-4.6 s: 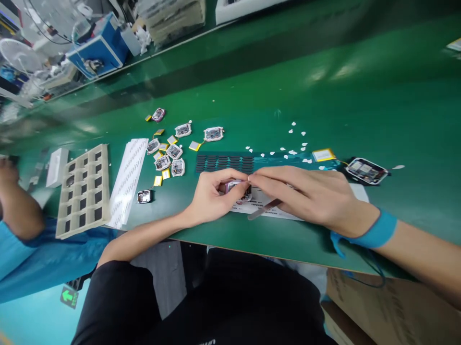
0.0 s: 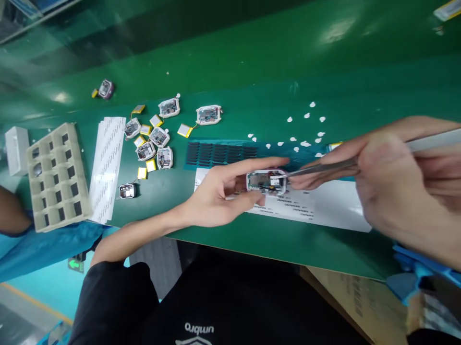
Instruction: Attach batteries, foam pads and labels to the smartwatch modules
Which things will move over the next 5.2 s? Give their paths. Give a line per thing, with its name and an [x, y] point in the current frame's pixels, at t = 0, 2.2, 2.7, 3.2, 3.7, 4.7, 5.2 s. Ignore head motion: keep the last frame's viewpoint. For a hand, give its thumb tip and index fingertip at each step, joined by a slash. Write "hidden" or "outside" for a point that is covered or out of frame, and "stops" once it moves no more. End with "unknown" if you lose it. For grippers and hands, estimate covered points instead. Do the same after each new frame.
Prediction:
metal tweezers: [360, 161] [365, 145] [306, 151] [305, 173] [308, 163] [313, 145] [336, 151]
purple smartwatch module with battery: [267, 182] [256, 150] [237, 152] [252, 171] [210, 122] [240, 160] [243, 164]
left hand: [333, 197]/[357, 168] [308, 161]/[323, 150] [290, 161]/[300, 155] [307, 170]/[315, 173] [283, 129]/[293, 133] [307, 164]/[317, 166] [311, 166]/[318, 170]
right hand: outside/[435, 160] [404, 147]/[376, 147] [351, 158]/[333, 152] [356, 148]/[328, 148] unknown

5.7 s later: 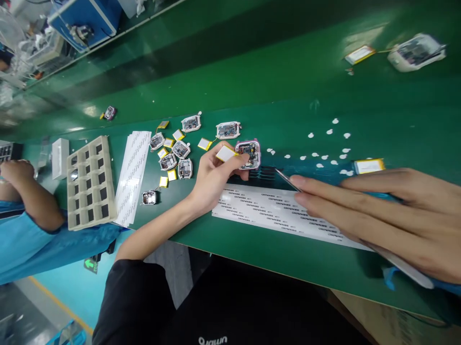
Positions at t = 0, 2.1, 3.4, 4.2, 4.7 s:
metal tweezers: [353, 230] hidden [306, 239] [370, 214] [345, 242]
purple smartwatch module with battery: [248, 154] [261, 158] [192, 98] stops
white smartwatch module with battery: [416, 52] [416, 52] [278, 95] [296, 190] [299, 197]
left hand: [317, 154]/[297, 158] [335, 158]/[307, 156] [383, 66]/[375, 65] [368, 178]/[380, 167] [362, 182]/[378, 176]

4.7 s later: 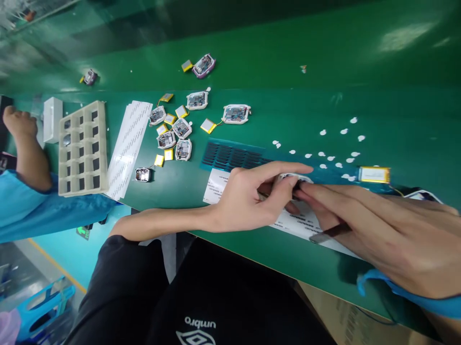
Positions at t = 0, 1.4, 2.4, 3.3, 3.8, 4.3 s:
metal tweezers: [330, 233] [365, 209] [302, 203] [362, 159] [345, 162] outside
white smartwatch module with battery: [294, 185] [283, 178] [277, 173] [300, 203] [304, 196] [295, 190]
left hand: [363, 177]/[380, 174] [378, 184]/[382, 177] [377, 183]/[348, 177] [365, 222]/[376, 225] [366, 223]/[387, 221] [384, 220]/[397, 216]
right hand: [380, 206]/[378, 186] [410, 167]/[406, 141] [387, 190]/[359, 176] outside/[434, 176] [405, 194]/[399, 212] unknown

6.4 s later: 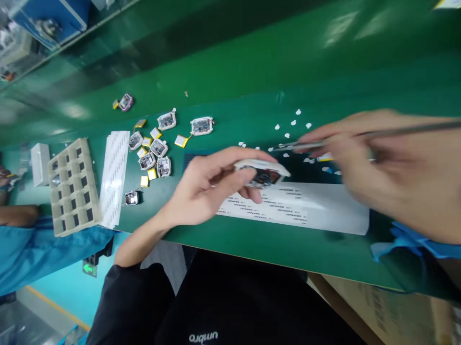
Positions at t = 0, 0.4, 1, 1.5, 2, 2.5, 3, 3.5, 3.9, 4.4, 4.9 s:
metal tweezers: [367, 137] [292, 166] [328, 174] [321, 219] [314, 231] [317, 242] [313, 225] [316, 225] [265, 215] [250, 205] [309, 182]
white smartwatch module with battery: [262, 173] [237, 191] [230, 174] [221, 159] [235, 170] [243, 174] [245, 172] [218, 173] [107, 57] [171, 91] [171, 91]
purple smartwatch module with battery: hidden hidden hidden hidden hidden hidden hidden hidden [339, 45] [299, 62] [259, 171]
left hand: [325, 170]/[342, 160] [307, 192]/[307, 189] [288, 157]/[292, 160] [291, 150]/[281, 156] [302, 164]/[275, 175] [307, 162]/[280, 177] [312, 164]/[288, 172] [312, 164]/[294, 159] [267, 69]/[271, 61] [437, 30]/[443, 16] [349, 163]/[332, 152]
right hand: [377, 144]/[370, 153] [339, 172]/[322, 158] [371, 162]/[350, 140] [362, 197]/[330, 180] [358, 211]/[324, 194] [356, 226]/[318, 216] [349, 219]/[326, 202] [351, 196]/[337, 181] [351, 187]/[327, 182] [333, 189]/[320, 186] [359, 162]/[371, 160]

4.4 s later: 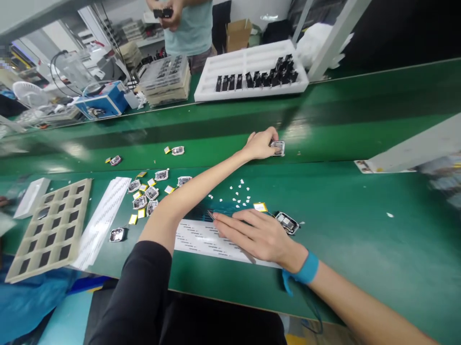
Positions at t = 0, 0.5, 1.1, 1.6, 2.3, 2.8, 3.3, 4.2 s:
metal tweezers: [232, 237] [275, 222] [272, 240] [297, 236] [303, 223] [288, 233] [301, 238] hidden
purple smartwatch module with battery: [277, 148] [242, 211] [244, 225] [250, 227] [250, 229] [247, 229] [250, 230] [248, 226]
left hand: [341, 149]/[342, 144] [295, 211]/[289, 203] [290, 219]/[296, 214] [294, 219]/[300, 221] [296, 219]/[296, 217] [293, 218]/[297, 221] [296, 219]/[299, 222] [292, 218]/[290, 216]
right hand: [290, 228]/[282, 225] [302, 211]/[306, 210] [299, 217]/[294, 216] [303, 213]/[300, 212] [300, 216]/[295, 214] [306, 220]/[294, 216] [304, 221]/[289, 212] unknown

